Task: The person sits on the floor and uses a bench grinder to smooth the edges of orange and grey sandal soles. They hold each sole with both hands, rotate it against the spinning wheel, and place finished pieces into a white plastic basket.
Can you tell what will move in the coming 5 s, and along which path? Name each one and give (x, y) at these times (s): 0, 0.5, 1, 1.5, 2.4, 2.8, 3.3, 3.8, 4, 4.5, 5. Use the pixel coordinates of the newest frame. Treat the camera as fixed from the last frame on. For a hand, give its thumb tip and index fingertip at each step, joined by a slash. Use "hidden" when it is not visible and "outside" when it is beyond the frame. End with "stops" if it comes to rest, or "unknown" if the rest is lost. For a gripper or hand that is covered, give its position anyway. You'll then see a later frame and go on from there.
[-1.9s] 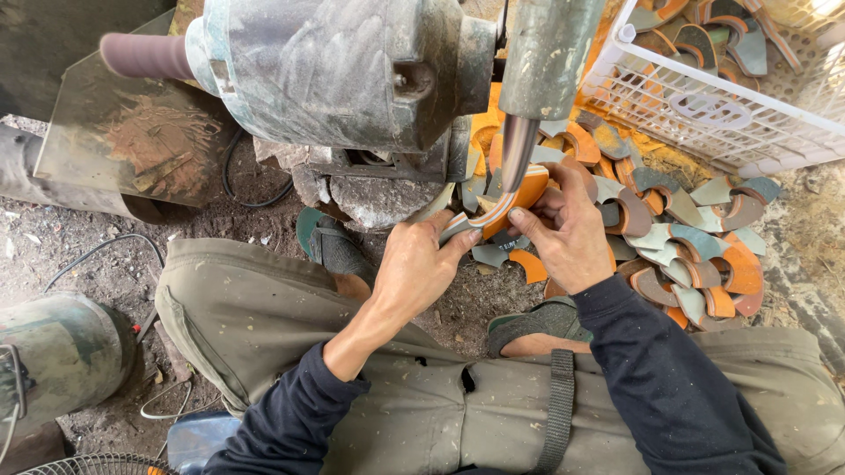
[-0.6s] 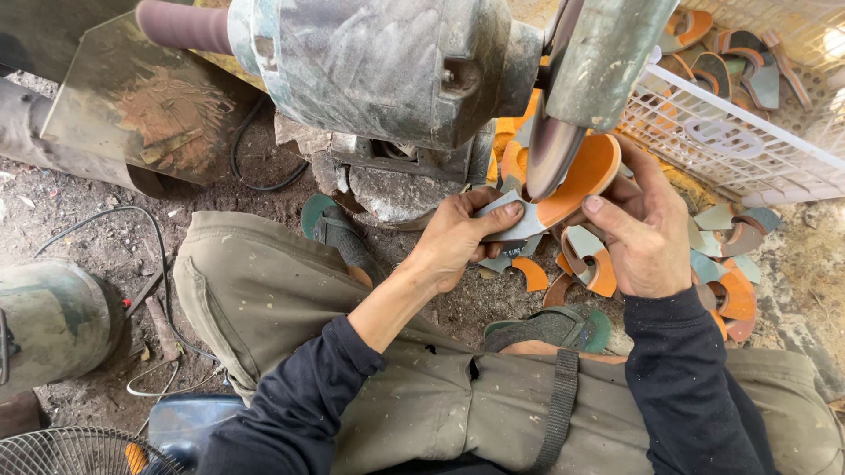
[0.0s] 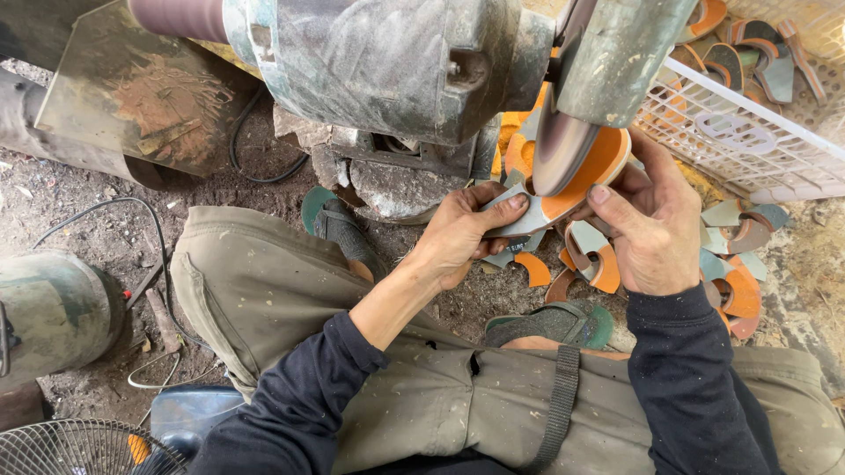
orange and grey curved sole piece: (568, 198) (561, 200) (554, 201) (549, 204) (545, 215) (542, 229) (551, 208) (540, 214) (535, 219) (537, 238) (758, 122)
left hand: (521, 199)/(524, 204) (513, 197)/(514, 205) (508, 197)/(507, 205) (505, 197)/(504, 206) (499, 203)/(495, 212) (499, 224)/(487, 204) (502, 195)/(503, 201) (496, 198)/(496, 207) (492, 205)/(493, 212) (503, 230)/(488, 206) (496, 222)/(484, 212)
right hand: (596, 189)/(615, 126) (583, 194)/(608, 136) (579, 202)/(607, 144) (573, 211)/(602, 159) (563, 228)/(598, 176) (570, 243)/(596, 195) (572, 216)/(603, 155) (559, 226)/(593, 164) (555, 233)/(589, 171) (573, 242)/(590, 207) (791, 175)/(788, 160)

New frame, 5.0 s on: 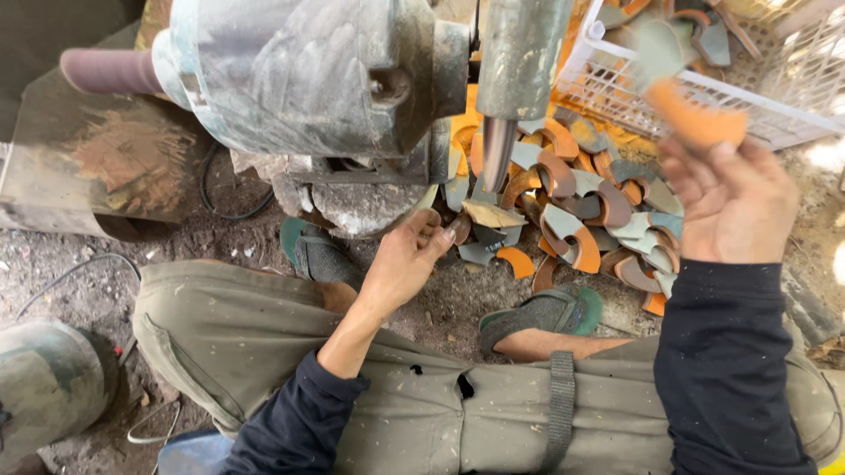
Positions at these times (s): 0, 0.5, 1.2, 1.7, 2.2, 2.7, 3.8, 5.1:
orange and grey curved sole piece: (676, 100) (686, 61) (700, 3) stops
orange and grey curved sole piece: (511, 257) (509, 254) (500, 257) (557, 211) (551, 204) (546, 190) (535, 244) (526, 210)
left hand: (451, 233)/(440, 223) (461, 237)/(456, 242) (487, 290)/(481, 248) (548, 262)/(538, 224) (574, 248)/(585, 237) (571, 238)/(577, 225) (537, 299)/(536, 290) (583, 245)/(563, 209)
right hand: (714, 147)/(711, 132) (523, 261)/(529, 250) (506, 242)/(500, 245) (569, 194)/(550, 171) (536, 183)/(525, 153) (530, 167)/(518, 143) (546, 227)/(531, 202) (532, 205)/(520, 167)

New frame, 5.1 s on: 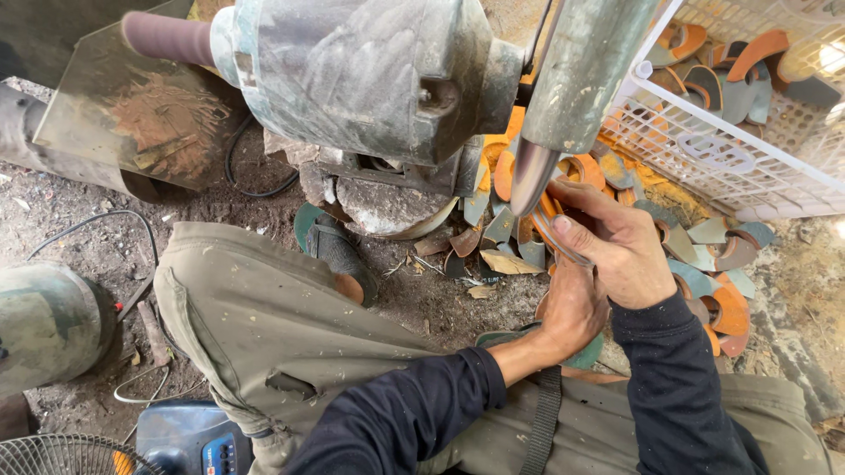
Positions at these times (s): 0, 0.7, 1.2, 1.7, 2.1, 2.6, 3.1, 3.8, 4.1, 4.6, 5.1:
orange and grey curved sole piece: (554, 230) (558, 233) (555, 235) (549, 233) (545, 226) (547, 221) (545, 219) (545, 214) (545, 212) (530, 252) (567, 215)
left hand: (601, 272)/(587, 234) (611, 276)/(601, 262) (605, 287)/(595, 302) (582, 297)/(572, 314) (567, 294)/(551, 307) (563, 288)/(555, 299) (557, 281)/(547, 294) (553, 266)/(548, 275) (551, 261)/(541, 275) (475, 255)/(483, 224) (554, 257)/(559, 238)
right hand: (561, 226)/(554, 187) (565, 210)/(553, 183) (563, 208)/(557, 181) (562, 209)/(558, 181) (563, 205)/(564, 177) (567, 197)/(570, 169) (569, 189)/(570, 167) (571, 178)/(574, 165) (575, 177)/(577, 160) (559, 273)/(537, 238) (600, 199)/(571, 193)

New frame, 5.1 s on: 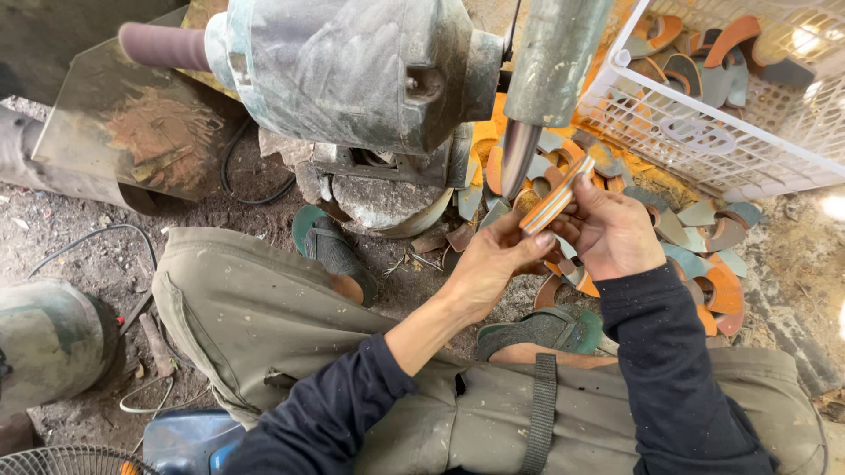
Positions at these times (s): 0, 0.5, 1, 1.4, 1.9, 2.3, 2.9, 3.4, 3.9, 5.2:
orange and grey curved sole piece: (556, 198) (548, 176) (554, 170) (565, 160) (575, 144) (568, 146) (554, 162) (545, 181) (537, 196) (549, 243)
left hand: (545, 239)/(550, 221) (539, 203)/(542, 211) (543, 198)/(546, 209) (545, 197)/(552, 204) (547, 195)/(560, 204) (548, 197)/(560, 201) (550, 203)/(568, 199) (549, 214)/(564, 208) (549, 226)/(560, 223) (504, 274)/(496, 218)
right hand: (588, 180)/(560, 178) (592, 164)/(571, 168) (597, 159)/(573, 162) (597, 151)/(576, 161) (584, 142)/(578, 157) (573, 140)/(574, 157) (558, 145)/(567, 158) (549, 155)/(557, 160) (541, 169)/(547, 169) (566, 201)/(542, 236)

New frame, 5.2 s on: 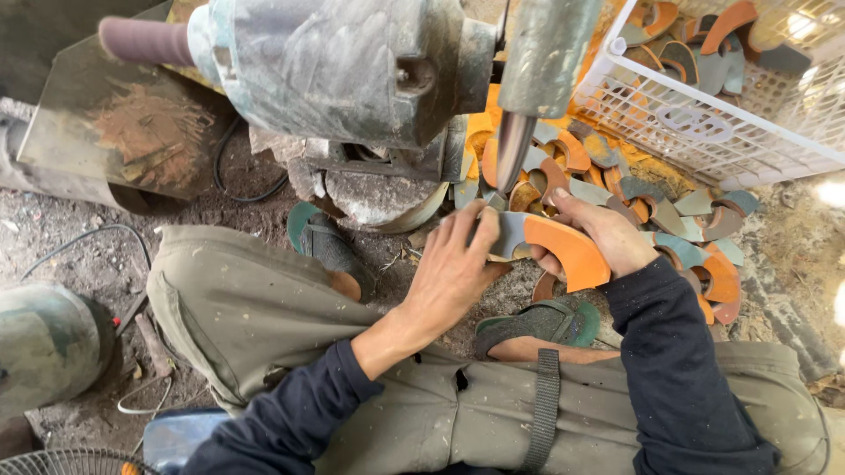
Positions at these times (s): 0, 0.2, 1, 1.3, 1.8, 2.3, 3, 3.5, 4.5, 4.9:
orange and grey curved sole piece: (544, 237) (541, 232) (531, 188) (533, 187) (533, 188) (531, 188) (522, 190) (516, 194) (507, 202) (502, 205)
left hand: (499, 269)/(490, 213) (490, 257)/(488, 225) (498, 221)/(481, 219) (498, 220)/(487, 213) (498, 219)/(480, 219) (497, 217)/(479, 213) (493, 220)/(472, 218) (488, 219)/(467, 220) (481, 222)/(458, 226) (477, 225)/(455, 222)
right hand: (561, 195)/(538, 231) (605, 175)/(561, 206) (544, 195)/(580, 136) (545, 191)/(581, 133) (546, 190)/(580, 134) (542, 190)/(576, 134) (538, 194)/(567, 137) (532, 193)/(557, 143) (520, 202)/(543, 158) (516, 206)/(539, 158)

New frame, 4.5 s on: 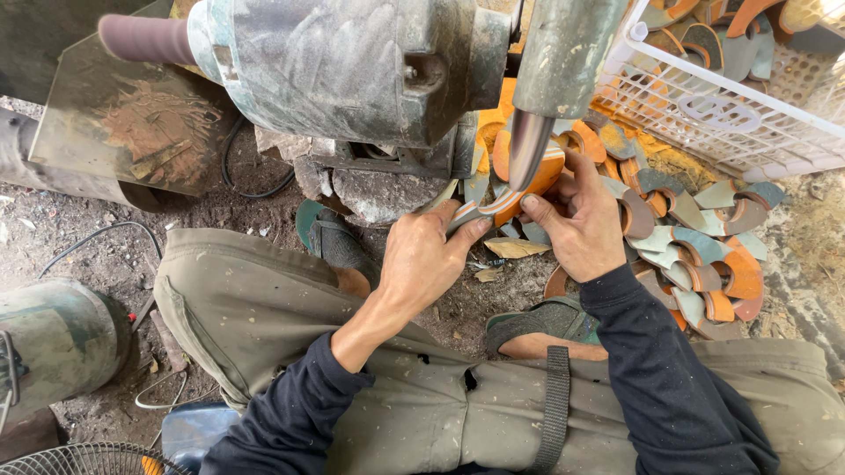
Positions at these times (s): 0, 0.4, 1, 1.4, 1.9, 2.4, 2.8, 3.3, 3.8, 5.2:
orange and grey curved sole piece: (512, 201) (507, 204) (502, 213) (526, 220) (534, 200) (532, 197) (528, 198) (519, 203) (517, 204) (520, 219)
left hand: (485, 222)/(461, 226) (481, 225)/(458, 222) (458, 260)/(461, 225) (491, 225)/(486, 207) (488, 206)/(493, 205) (485, 201)/(486, 204) (481, 200)/(482, 207) (476, 199)/(468, 211) (472, 199)/(475, 202) (475, 212)/(464, 199)
right hand: (526, 200)/(549, 153) (522, 205)/(545, 154) (526, 232)/(526, 196) (560, 204)/(563, 166) (562, 195)/(580, 124) (556, 186)/(577, 119) (547, 194)/(572, 128) (538, 202)/(566, 136) (536, 210)/(566, 148) (546, 230)/(570, 164)

